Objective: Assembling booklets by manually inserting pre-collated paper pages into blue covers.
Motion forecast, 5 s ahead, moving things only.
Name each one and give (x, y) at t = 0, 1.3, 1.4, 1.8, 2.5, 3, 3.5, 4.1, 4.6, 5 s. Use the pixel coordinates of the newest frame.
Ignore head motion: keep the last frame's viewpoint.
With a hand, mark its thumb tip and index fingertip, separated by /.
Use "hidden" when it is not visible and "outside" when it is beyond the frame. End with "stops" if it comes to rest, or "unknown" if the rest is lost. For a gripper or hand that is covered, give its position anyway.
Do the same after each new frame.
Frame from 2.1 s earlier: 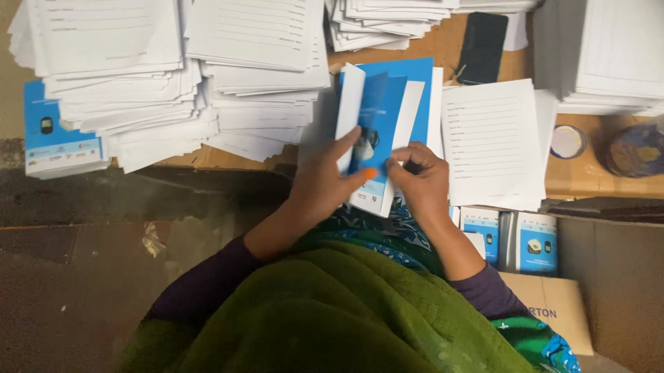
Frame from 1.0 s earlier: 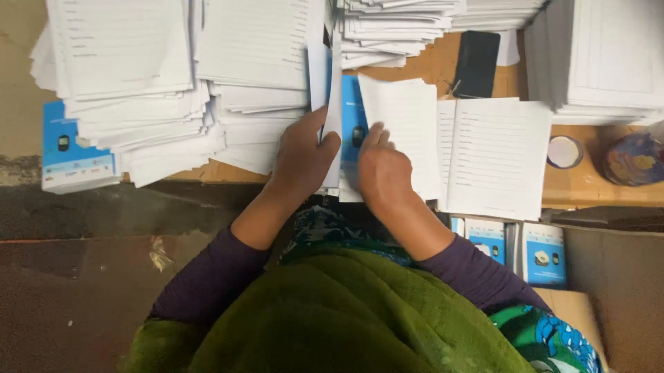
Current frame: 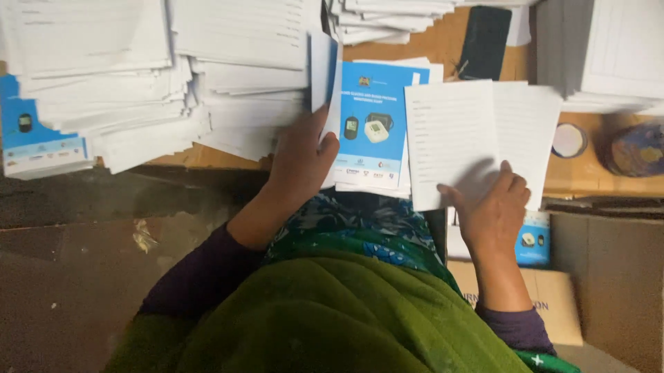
bunch of blue covers: (326, 93) (358, 144) (358, 144) (361, 144) (376, 133) (364, 131) (281, 142) (250, 102) (359, 116) (362, 121)
folded white page set: (452, 143) (487, 186) (487, 186) (489, 193) (431, 145) (435, 137) (446, 165) hidden hidden hidden
folded white page set: (524, 130) (524, 130) (524, 130) (524, 130) (524, 130) (524, 130) (524, 130) (524, 130) (521, 143) (514, 163)
left hand: (342, 132)/(332, 104) (314, 156)/(325, 137) (313, 156)/(326, 137) (316, 157)/(328, 136) (344, 148)/(342, 119) (326, 148)/(326, 122) (239, 173)/(247, 142) (190, 173)/(183, 150) (332, 123)/(323, 96) (328, 128)/(323, 125)
right hand: (445, 191)/(503, 162) (523, 242)/(530, 231) (522, 243)/(529, 235) (528, 250)/(534, 238) (433, 167)/(421, 172) (448, 150)/(432, 152) (451, 149)/(442, 141) (411, 154)/(421, 142) (514, 169)/(562, 166) (528, 201)/(546, 208)

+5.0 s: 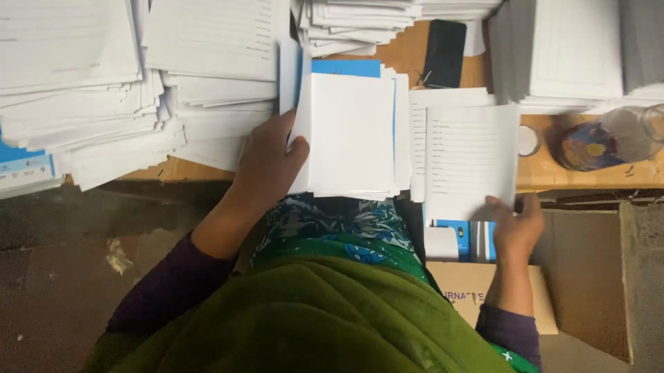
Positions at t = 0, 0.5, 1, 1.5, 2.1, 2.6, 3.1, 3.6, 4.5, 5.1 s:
bunch of blue covers: (332, 130) (324, 130) (343, 115) (222, 110) (328, 125) (309, 117) (339, 124) hidden hidden hidden
folded white page set: (472, 163) (498, 183) (384, 122) hidden hidden hidden hidden hidden hidden hidden
folded white page set: (441, 99) (441, 99) (441, 99) (441, 99) (465, 150) (370, 135) hidden hidden hidden hidden
bundle of white page sets: (213, 33) (213, 33) (213, 33) (213, 33) (213, 33) (213, 33) (213, 33) outside outside (384, 74)
left hand: (300, 137)/(295, 135) (292, 138)/(292, 143) (339, 124)/(337, 101) (246, 149)/(248, 89) (289, 136)/(291, 105) (312, 132)/(308, 87) (335, 173)/(339, 134) (340, 168)/(340, 134) (341, 167)/(336, 142) (340, 170)/(336, 139)
right hand: (492, 199)/(509, 204) (531, 224)/(551, 237) (385, 168)/(397, 143) (374, 155)/(397, 133) (431, 210)/(451, 179) (352, 184)/(342, 159) (359, 206)/(351, 198) (236, 9)/(279, 25) outside/(235, 2) (444, 86)/(432, 62)

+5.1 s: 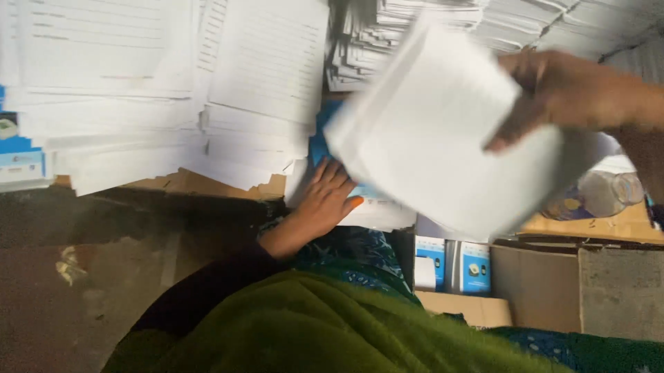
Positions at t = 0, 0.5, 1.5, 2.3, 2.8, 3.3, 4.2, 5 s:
stack of blue booklets: (368, 197) (368, 197) (368, 197) (379, 169) (438, 261) (392, 196) (397, 184) (385, 171)
bundle of white page sets: (451, 135) (476, 173) (437, 183) (482, 200) stops
left hand: (361, 202)/(361, 172) (364, 195)/(369, 166) (325, 191)/(299, 164) (385, 184)/(342, 166) (381, 276)/(409, 253) (301, 174)/(324, 167) (367, 211)/(346, 141) (367, 204)/(317, 138)
right hand: (492, 148)/(477, 125) (444, 184)/(432, 183) (421, 169)/(423, 150) (412, 192)/(430, 168) (459, 220)/(427, 223) (417, 229)/(426, 189) (394, 213)/(448, 150) (390, 199)/(418, 164)

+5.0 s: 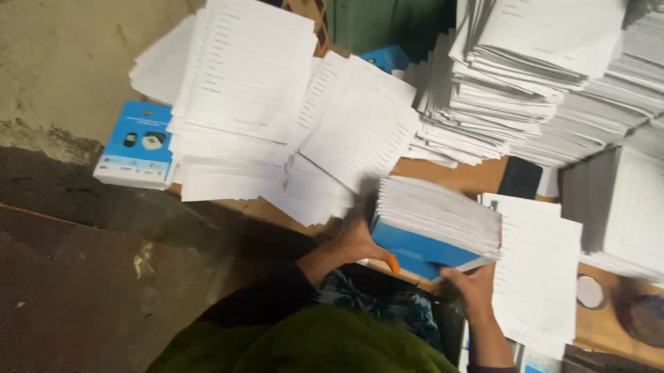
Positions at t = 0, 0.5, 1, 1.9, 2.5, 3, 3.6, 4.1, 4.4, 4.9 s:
stack of blue booklets: (436, 228) (459, 215) (433, 216) (410, 225) (460, 229) (451, 219) (458, 223) (447, 223) (429, 217) (431, 214)
left hand: (411, 254)/(376, 184) (427, 241)/(402, 181) (395, 254)/(376, 183) (368, 255)/(350, 223) (416, 266)/(403, 197) (421, 239)/(401, 184) (432, 239)/(406, 180) (412, 251)/(398, 190) (415, 249)/(395, 190) (428, 240)/(410, 192)
right hand: (436, 257)/(472, 230) (443, 230)/(487, 218) (423, 252)/(447, 241) (413, 245)/(398, 206) (440, 256)/(469, 226) (430, 245)/(463, 229) (442, 248)/(462, 257) (462, 260)/(564, 155) (422, 257)/(462, 162) (432, 245)/(460, 216)

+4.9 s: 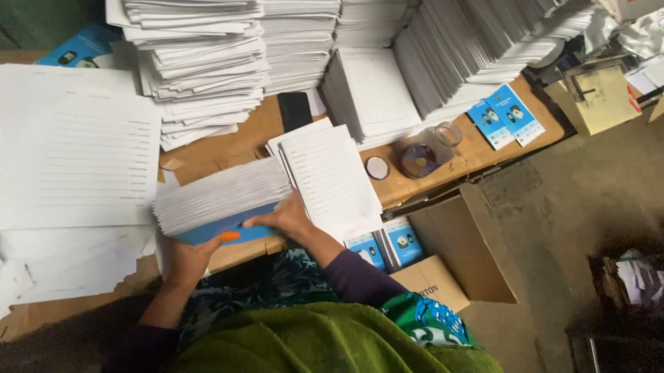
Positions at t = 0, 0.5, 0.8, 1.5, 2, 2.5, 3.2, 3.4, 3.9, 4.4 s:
stack of blue booklets: (223, 205) (187, 248) (185, 249) (188, 241) (229, 209) (224, 217) (358, 325) (382, 321) (432, 318) (521, 226)
left hand: (238, 229)/(192, 197) (185, 297)/(120, 256) (189, 289)/(132, 260) (180, 275)/(128, 262) (198, 255)/(146, 205) (222, 248)/(166, 221) (373, 361)/(378, 364) outside (439, 349)/(455, 351) (269, 243)/(285, 219)
right hand: (244, 230)/(253, 187) (226, 252)/(225, 212) (209, 256)/(166, 232) (208, 247)/(190, 233) (236, 248)/(243, 211) (230, 241)/(258, 220) (396, 279)/(364, 262) (414, 285)/(380, 282) (445, 301)/(429, 292) (535, 252)/(522, 237)

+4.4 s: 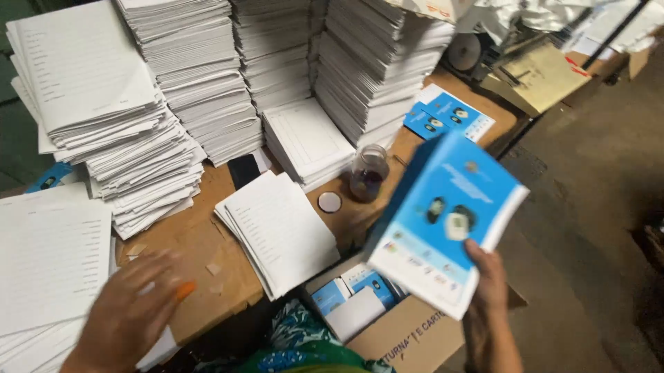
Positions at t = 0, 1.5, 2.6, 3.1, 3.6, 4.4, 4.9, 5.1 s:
stack of blue booklets: (448, 223) (438, 123) hidden hidden hidden hidden hidden hidden
bunch of blue covers: hidden hidden outside outside outside (96, 324) (129, 296) (138, 288)
left hand: (182, 299)/(189, 273) (103, 282)/(81, 251) outside outside outside (68, 364)/(80, 333) (142, 328)/(139, 306) (137, 327)/(112, 291)
right hand: (465, 245)/(457, 233) (436, 132)/(459, 149) unknown

